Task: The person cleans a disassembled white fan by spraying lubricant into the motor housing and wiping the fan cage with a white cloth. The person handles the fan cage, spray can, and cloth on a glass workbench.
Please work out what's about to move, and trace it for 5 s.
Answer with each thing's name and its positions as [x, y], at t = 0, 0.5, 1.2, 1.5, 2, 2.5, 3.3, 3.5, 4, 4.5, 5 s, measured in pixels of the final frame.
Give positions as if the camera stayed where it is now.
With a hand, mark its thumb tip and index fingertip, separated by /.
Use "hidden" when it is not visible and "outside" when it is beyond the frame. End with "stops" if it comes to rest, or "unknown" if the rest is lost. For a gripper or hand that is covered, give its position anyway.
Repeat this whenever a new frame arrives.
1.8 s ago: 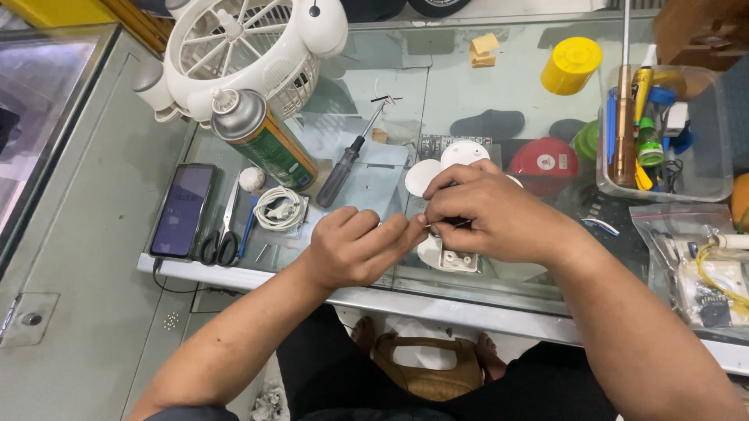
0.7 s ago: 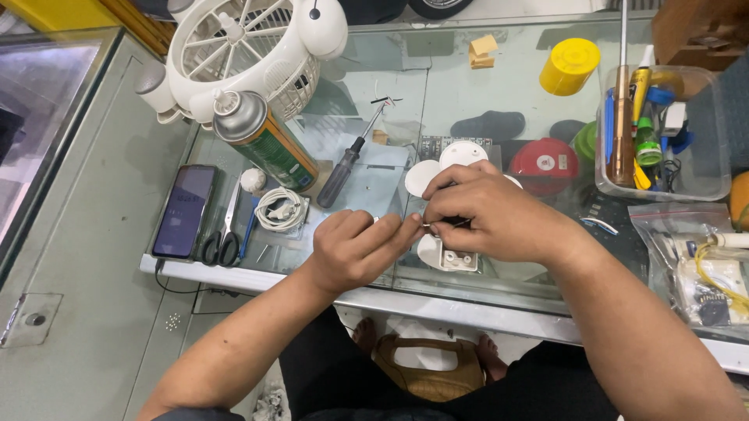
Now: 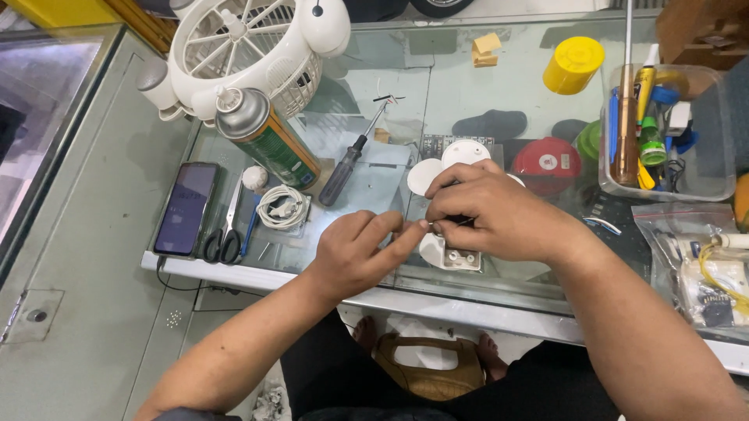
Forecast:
left hand: [400, 221]/[424, 220] [416, 221]/[419, 236] [410, 225]/[426, 220] [421, 222]/[422, 228] [399, 226]/[428, 217] [419, 223]/[422, 215] [408, 221]/[415, 223] [414, 226]/[418, 227] [416, 224]/[420, 236] [401, 216]/[417, 227] [420, 224]/[421, 230]

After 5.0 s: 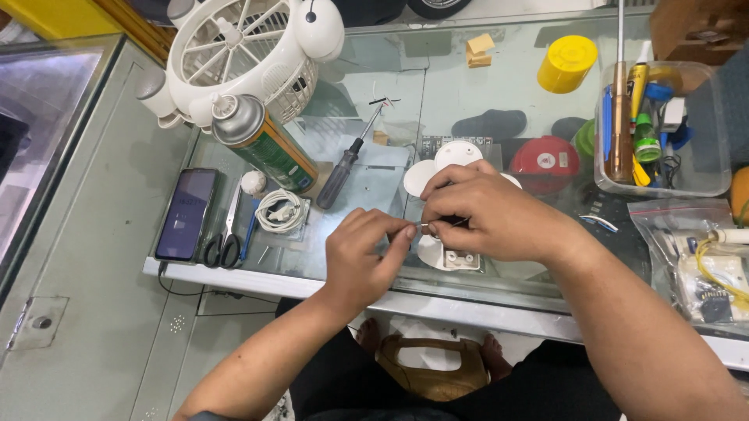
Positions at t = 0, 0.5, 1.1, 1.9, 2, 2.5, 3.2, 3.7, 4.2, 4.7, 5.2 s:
left hand: [412, 226]/[413, 231] [395, 238]/[402, 221] [411, 220]/[413, 232] [403, 219]/[411, 225] [411, 223]/[415, 224] [399, 226]/[405, 224] [413, 228]/[416, 239] [408, 227]/[414, 227] [416, 223]/[419, 240] [405, 235]/[409, 227] [417, 225]/[413, 224]

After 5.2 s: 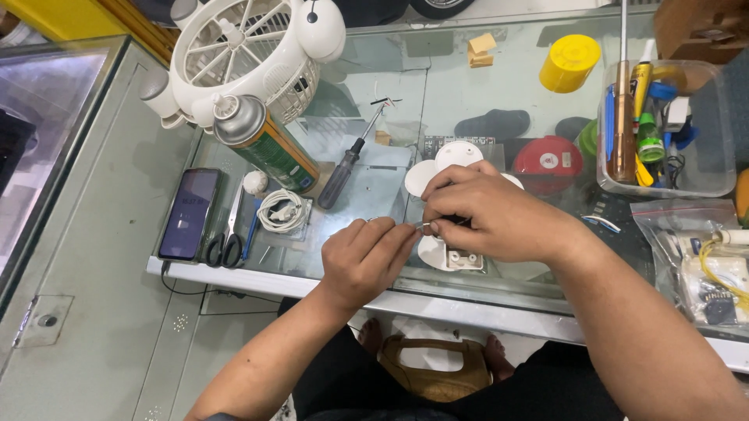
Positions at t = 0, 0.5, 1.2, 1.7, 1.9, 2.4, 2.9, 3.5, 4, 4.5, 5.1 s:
thin white motor wire: [426, 226] [427, 225] [427, 226] [428, 226] [427, 225] [428, 226] [427, 224] [427, 225] [427, 225] [436, 226] [440, 230]
left hand: [415, 226]/[410, 226] [413, 230]/[419, 239] [418, 238]/[416, 235] [385, 227]/[407, 244] [417, 238]/[420, 219] [410, 225]/[415, 239] [421, 227]/[423, 219] [388, 205]/[416, 249] [416, 225]/[419, 242] [410, 236]/[416, 232] [429, 228]/[427, 228]
right hand: [434, 224]/[437, 237] [436, 225]/[439, 236] [434, 225]/[437, 238] [435, 226]/[436, 237] [436, 225]/[435, 237] [436, 224]/[439, 237] [435, 225]/[440, 237] [434, 224]/[437, 237] [435, 224]/[436, 237] [482, 173]/[477, 174] [462, 215]/[464, 216]

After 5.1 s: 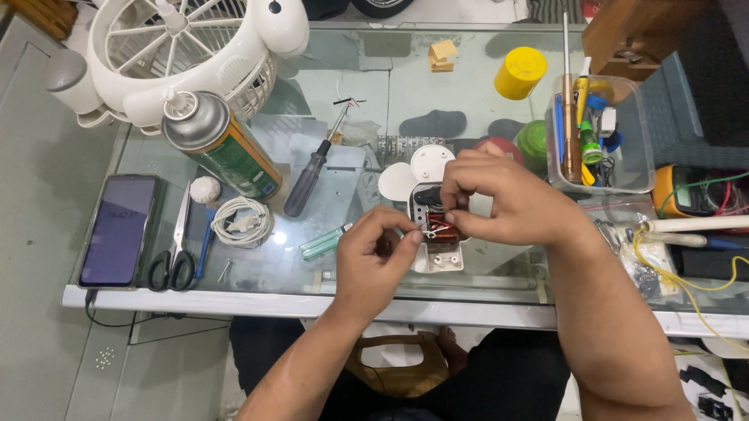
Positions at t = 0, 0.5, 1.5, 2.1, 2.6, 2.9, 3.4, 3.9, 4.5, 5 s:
thin red motor wire: [458, 183] [458, 184] [442, 179] [440, 177] [449, 175] [449, 174] [445, 176] [443, 176] [459, 181] [459, 181]
left hand: [418, 231]/[416, 231] [367, 242]/[374, 225] [423, 204]/[423, 173] [426, 171]/[408, 195] [439, 180]/[424, 194] [439, 177]/[418, 199] [434, 178]/[435, 175] [430, 171]/[414, 195] [59, 19]/[38, 46] [265, 159]/[179, 132]
right hand: [447, 216]/[451, 216] [482, 155]/[464, 148] [450, 175]/[451, 174] [452, 175]/[457, 178] [455, 169]/[457, 174] [455, 173]/[456, 174] [455, 172]/[453, 172] [452, 173]/[452, 172] [456, 159]/[444, 140] [509, 132]/[469, 108]

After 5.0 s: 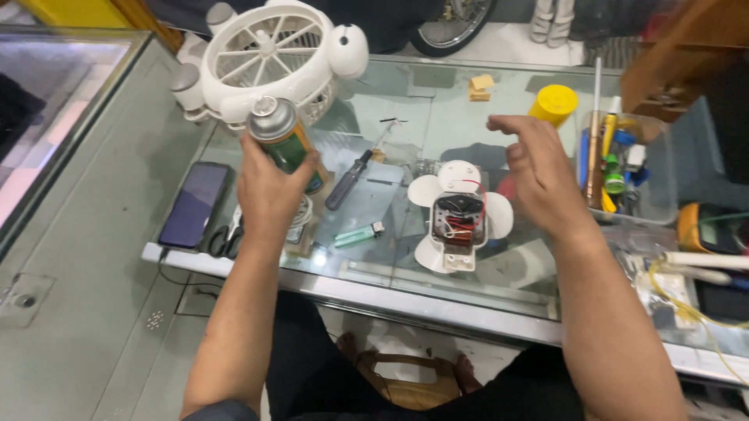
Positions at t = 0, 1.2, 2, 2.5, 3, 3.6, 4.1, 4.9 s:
green and orange spray can: [288, 146] [571, 41] [603, 49] [585, 69] stops
dark-handled screwdriver: [359, 167] [359, 167] [359, 167] [359, 167] [368, 159] [352, 290] [589, 269] hidden
left hand: [317, 154]/[257, 126] [587, 57]/[556, 18] [601, 76]/[568, 1] [294, 108]/[274, 82] [376, 188]/[358, 167] [349, 324]/[348, 282] [435, 392]/[457, 379] [413, 374]/[421, 372]
right hand: [517, 142]/[489, 123] [476, 208]/[498, 216] [483, 194]/[508, 206] [507, 162]/[503, 181] [509, 143]/[502, 137] [417, 331]/[416, 296] [570, 300]/[589, 277] [575, 186]/[586, 181]

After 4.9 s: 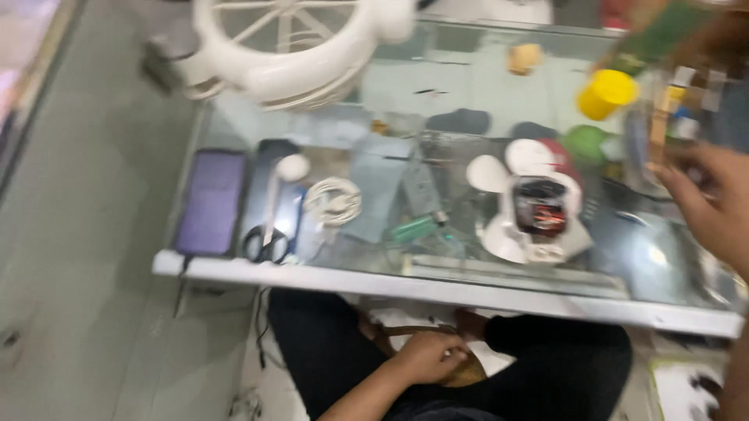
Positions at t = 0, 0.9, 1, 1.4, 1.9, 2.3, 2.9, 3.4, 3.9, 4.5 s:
white Baymax front fan cage: [287, 23] [287, 23] [287, 23] [316, 8] outside outside [528, 5] [371, 47] outside [348, 328]
left hand: [463, 356]/[467, 353] [333, 150]/[332, 138] [240, 54]/[218, 41] [233, 5]/[192, 28] outside [45, 31]/[89, 112] outside outside/[133, 26] outside/[69, 400] [283, 322]/[285, 329]
right hand: [654, 171]/[662, 165] [498, 385]/[484, 382] [502, 383]/[490, 377] [507, 384]/[495, 374] [499, 370]/[483, 372] [485, 382]/[475, 378] [674, 234]/[660, 219] [618, 401]/[587, 378] [477, 416]/[458, 413] [446, 382]/[435, 384]

